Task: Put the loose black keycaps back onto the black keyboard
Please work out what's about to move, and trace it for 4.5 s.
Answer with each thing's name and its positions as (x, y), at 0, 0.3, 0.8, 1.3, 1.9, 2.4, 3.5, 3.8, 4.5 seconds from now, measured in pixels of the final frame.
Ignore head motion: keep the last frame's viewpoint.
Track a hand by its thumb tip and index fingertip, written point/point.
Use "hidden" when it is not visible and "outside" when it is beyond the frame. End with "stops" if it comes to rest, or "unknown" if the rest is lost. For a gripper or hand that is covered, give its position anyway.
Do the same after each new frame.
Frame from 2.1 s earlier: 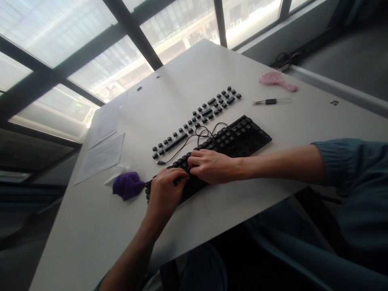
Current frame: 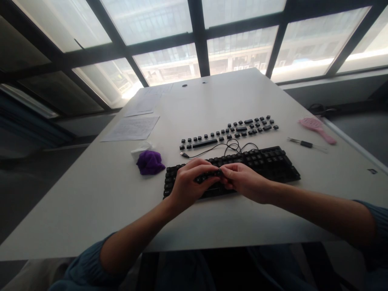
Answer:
small black keycap: (229, 125) (229, 125) (229, 125) (229, 125) (229, 125) (229, 125) (229, 122) (227, 121) (223, 174)
small black keycap: (235, 124) (235, 124) (235, 124) (235, 124) (235, 124) (235, 124) (234, 122) (234, 120) (228, 174)
left hand: (218, 178)/(218, 171) (215, 173)/(217, 168) (218, 179)/(215, 177) (196, 161)/(199, 163) (189, 159)/(193, 163) (186, 155)/(191, 163) (229, 126)/(232, 123) (228, 124)/(230, 123) (221, 177)/(225, 176)
right hand: (219, 169)/(222, 180) (218, 171)/(216, 169) (218, 178)/(216, 176) (218, 178)/(215, 178) (218, 180)/(216, 183) (218, 178)/(218, 183) (236, 125)/(233, 124) (235, 121)/(234, 122) (231, 176)/(229, 180)

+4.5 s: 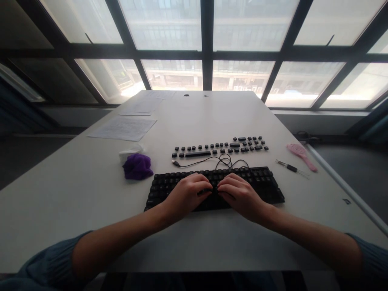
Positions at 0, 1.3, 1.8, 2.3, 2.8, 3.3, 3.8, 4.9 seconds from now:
small black keycap: (235, 139) (235, 139) (235, 139) (235, 139) (235, 139) (235, 139) (236, 137) (223, 189)
wide black keycap: (242, 139) (242, 139) (242, 139) (242, 139) (242, 139) (242, 139) (241, 138) (239, 178)
left hand: (211, 191)/(214, 191) (212, 191)/(214, 193) (212, 192)/(213, 193) (212, 192)/(212, 194) (202, 167)/(206, 167) (231, 135)/(231, 135) (236, 138)/(238, 138) (223, 190)/(222, 193)
right hand: (221, 192)/(218, 196) (218, 192)/(217, 197) (219, 191)/(217, 197) (219, 191)/(217, 196) (243, 163)/(239, 164) (247, 136)/(245, 135) (242, 138)/(239, 139) (241, 180)/(238, 181)

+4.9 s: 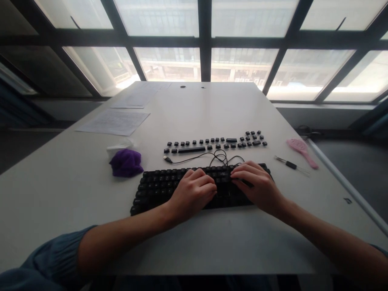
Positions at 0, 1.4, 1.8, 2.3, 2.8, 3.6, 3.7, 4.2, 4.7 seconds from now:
wide black keycap: (233, 177) (232, 183) (232, 183) (232, 184) (234, 184) (226, 186) stops
right hand: (235, 179)/(232, 181) (233, 184)/(230, 187) (233, 184)/(230, 186) (233, 184)/(231, 187) (234, 183)/(231, 186) (231, 189)/(224, 194) stops

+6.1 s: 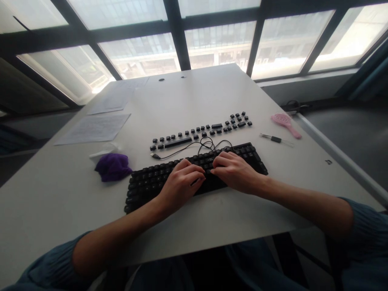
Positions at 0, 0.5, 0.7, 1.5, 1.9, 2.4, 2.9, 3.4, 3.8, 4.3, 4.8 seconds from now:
left hand: (205, 178)/(205, 179) (204, 177)/(204, 177) (203, 177)/(205, 177) (203, 175)/(204, 175) (202, 179)/(199, 173) (199, 180)/(198, 179) (197, 177)/(197, 176) stops
right hand: (215, 173)/(216, 177) (215, 172)/(216, 177) (215, 172)/(216, 176) (205, 171)/(207, 173) (202, 175)/(206, 178) (205, 171)/(204, 175) (205, 177)/(203, 181) (204, 177)/(201, 181) (205, 177)/(200, 182) (204, 176)/(202, 178) (207, 171)/(208, 166)

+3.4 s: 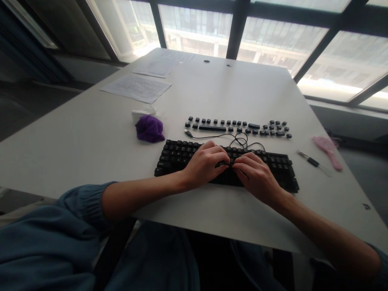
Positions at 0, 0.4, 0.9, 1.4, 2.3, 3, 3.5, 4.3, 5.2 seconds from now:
right hand: (237, 169)/(231, 171) (237, 169)/(230, 172) (238, 168)/(234, 168) (241, 164)/(241, 160) (237, 169)/(234, 172) stops

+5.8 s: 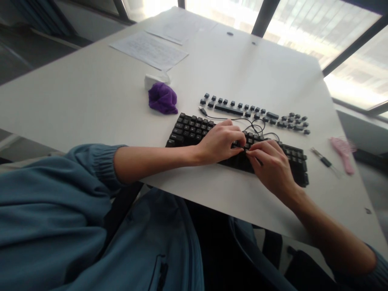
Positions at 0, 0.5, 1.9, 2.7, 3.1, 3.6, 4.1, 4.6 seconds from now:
small black keycap: (292, 115) (292, 115) (292, 115) (297, 108) (293, 102) (301, 152) (291, 161) (291, 161)
small black keycap: (298, 116) (298, 116) (298, 116) (300, 110) (297, 111) (307, 153) (301, 163) (298, 162)
left hand: (242, 147)/(243, 148) (242, 152)/(242, 153) (248, 110)/(251, 103) (290, 113)/(291, 114) (287, 106)/(290, 108) (292, 156)/(295, 156) (288, 165)/(284, 165) (290, 165)/(285, 165)
right hand: (251, 154)/(247, 160) (250, 154)/(246, 158) (319, 127)/(314, 125) (295, 115)/(290, 114) (296, 113)/(292, 113) (307, 157)/(305, 158) (302, 168)/(292, 169) (300, 167)/(292, 167)

